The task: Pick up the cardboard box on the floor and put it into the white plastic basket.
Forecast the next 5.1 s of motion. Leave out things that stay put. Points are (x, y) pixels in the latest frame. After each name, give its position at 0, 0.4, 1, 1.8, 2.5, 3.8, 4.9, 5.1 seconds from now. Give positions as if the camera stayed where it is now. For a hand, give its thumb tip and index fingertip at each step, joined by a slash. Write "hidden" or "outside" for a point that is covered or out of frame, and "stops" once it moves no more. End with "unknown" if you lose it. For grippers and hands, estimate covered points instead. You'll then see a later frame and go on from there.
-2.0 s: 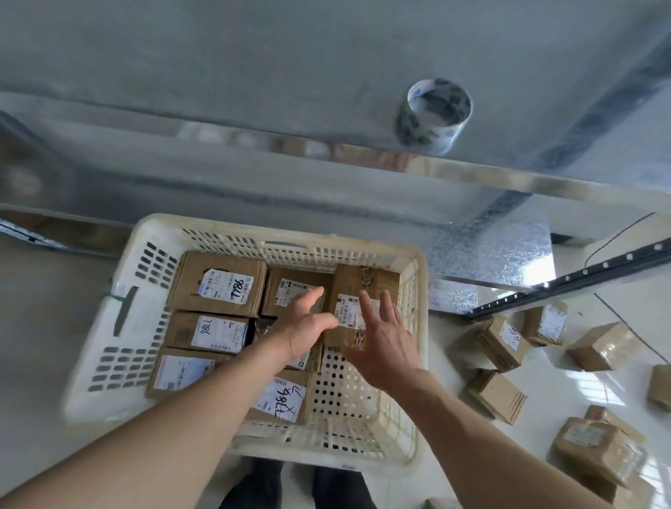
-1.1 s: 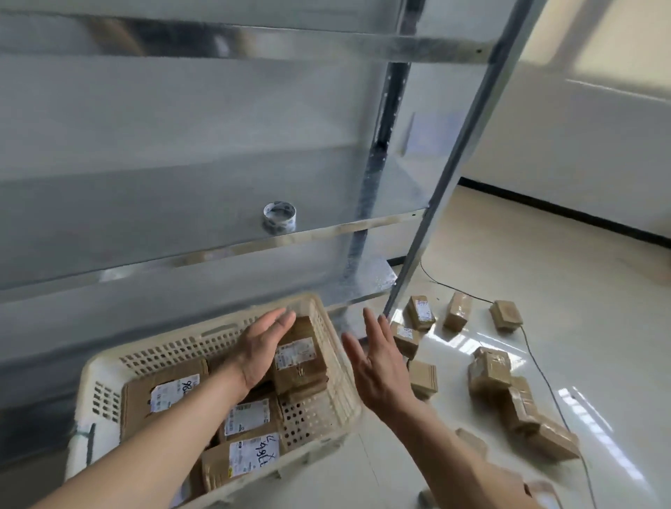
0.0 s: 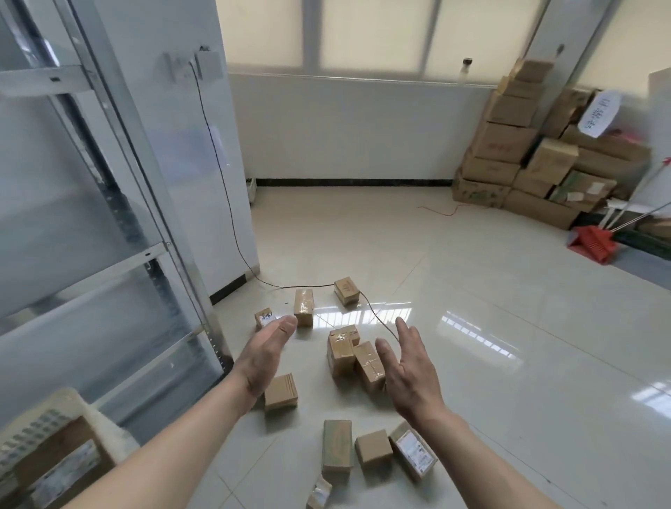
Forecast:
cardboard box with white label marked 7786: (341, 354) (341, 354) (341, 354) (341, 354) (336, 351) (317, 308) (50, 455) (2, 488)
left hand: (294, 307)/(293, 307) (316, 266)/(324, 268) (335, 238)/(340, 242) (329, 309)/(327, 316) (310, 345)/(308, 351) (285, 290)/(297, 294) outside outside
right hand: (378, 337)/(397, 315) (390, 291)/(410, 278) (394, 269)/(409, 262) (348, 334)/(361, 322) (333, 355)/(346, 334) (341, 288)/(335, 296) (63, 389)/(78, 407) (22, 424)/(32, 438)

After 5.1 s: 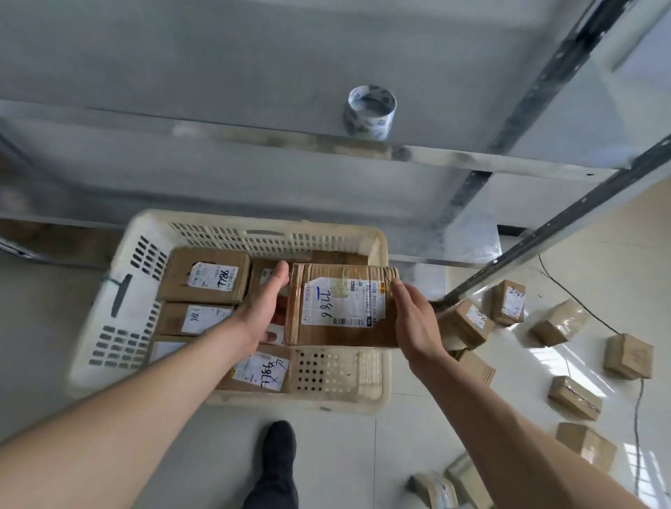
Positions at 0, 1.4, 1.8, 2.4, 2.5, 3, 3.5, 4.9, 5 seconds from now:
cardboard box with white label marked 7786: (342, 305) (327, 350) (328, 358) stops
left hand: (282, 262)/(289, 270) (307, 321)/(311, 336) (319, 351)/(307, 348) (314, 358)/(311, 333) (309, 356)/(313, 331) (303, 343)/(309, 341) (304, 342)/(308, 342) (275, 379)/(302, 349) (267, 376)/(295, 354)
right hand: (394, 277)/(382, 288) (333, 361)/(344, 358) (328, 367)/(343, 337) (328, 359)/(326, 336) (332, 355)/(331, 342) (333, 346)/(332, 349) (334, 344)/(333, 342) (339, 366)/(339, 341) (342, 370)/(339, 346)

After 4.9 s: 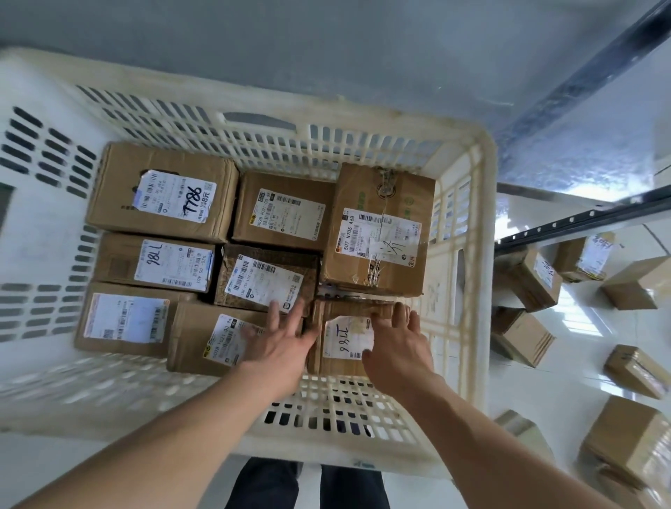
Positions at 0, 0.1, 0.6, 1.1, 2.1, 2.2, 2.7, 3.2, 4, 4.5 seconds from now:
cardboard box with white label marked 7786: (356, 338) (356, 338) (358, 336) (358, 335) (365, 350) stops
left hand: (278, 363)/(318, 317) (265, 359)/(308, 324) (269, 357)/(309, 318) (269, 357)/(315, 318) (368, 446)/(314, 132) unknown
right hand: (376, 350)/(375, 309) (380, 356)/(375, 315) (382, 364)/(381, 342) (375, 357)/(376, 329) unknown

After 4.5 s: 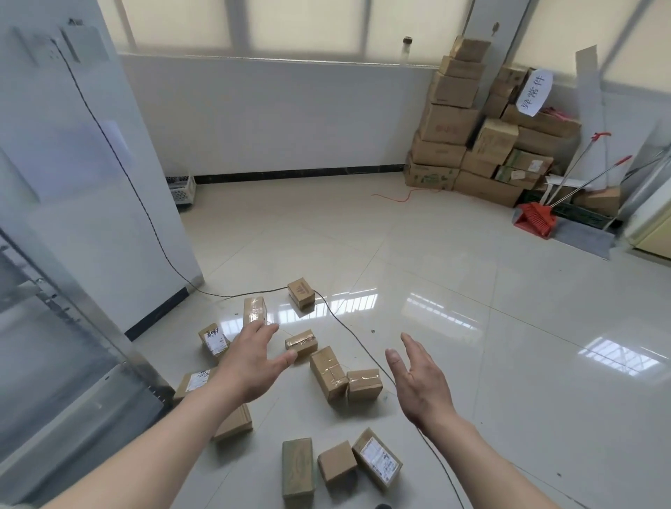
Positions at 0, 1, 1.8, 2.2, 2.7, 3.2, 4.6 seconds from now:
flat cardboard box with white label and green tape: (377, 459) (377, 459) (379, 457) (382, 433) (342, 364) (236, 368) outside
left hand: (292, 349)/(275, 321) (354, 400)/(339, 389) (373, 438)/(363, 437) (369, 421)/(365, 415) (321, 363)/(315, 351) (200, 392)/(201, 372) outside
right hand: (391, 347)/(402, 330) (389, 401)/(395, 395) (393, 458)/(404, 463) (398, 429)/(403, 438) (365, 351)/(363, 358) (263, 327)/(264, 338) outside

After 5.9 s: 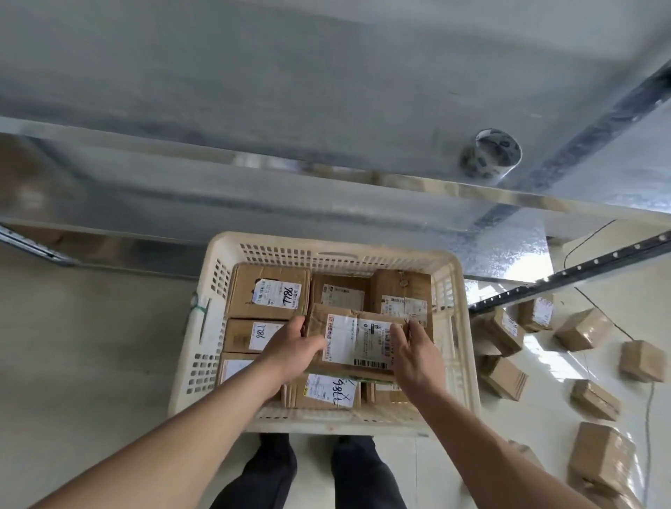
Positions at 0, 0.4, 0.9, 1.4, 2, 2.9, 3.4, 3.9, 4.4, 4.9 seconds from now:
flat cardboard box with white label and green tape: (354, 343) (398, 370) (404, 387) (401, 390) (405, 366) (402, 366) (405, 367) (404, 369) (399, 375) (399, 377)
left hand: (328, 341)/(321, 332) (386, 366)/(369, 357) (398, 384)/(379, 369) (392, 392)/(368, 369) (396, 367)/(377, 348) (390, 369)/(368, 350) (390, 373)/(367, 350) (393, 379)/(370, 356) (371, 372)/(368, 361) (375, 386)/(369, 365)
right hand: (393, 321)/(394, 337) (421, 348)/(433, 338) (423, 384)/(424, 359) (416, 389)/(424, 365) (425, 364)/(428, 343) (434, 364)/(423, 327) (435, 369)/(424, 329) (433, 370)/(424, 335) (403, 377)/(400, 357) (399, 368)/(401, 361)

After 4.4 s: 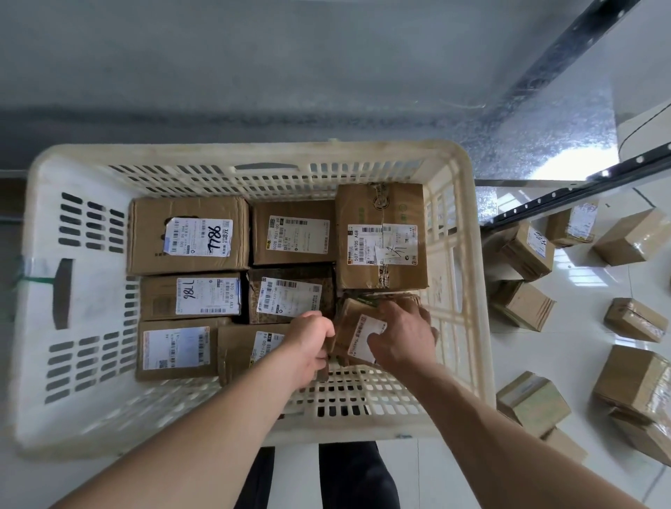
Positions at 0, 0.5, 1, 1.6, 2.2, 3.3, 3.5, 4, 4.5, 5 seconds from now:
flat cardboard box with white label and green tape: (374, 338) (375, 341) (370, 341) (346, 340) (356, 342) (310, 345) (329, 345) (404, 344) (406, 339) (393, 334)
left hand: (331, 340)/(331, 320) (336, 360)/(333, 325) (325, 345)/(328, 307) (311, 341)/(319, 329) (321, 339)/(321, 318) (294, 357)/(278, 308) (312, 355)/(295, 304) (395, 358)/(374, 304) (397, 347)/(400, 313) (367, 356)/(360, 301)
right hand: (380, 342)/(378, 310) (373, 329)/(379, 316) (363, 323)/(371, 316) (339, 323)/(354, 307) (366, 312)/(376, 318) (320, 323)/(335, 320) (346, 318)/(357, 324) (423, 318)/(430, 330) (424, 316)/(431, 330) (413, 311)/(416, 325)

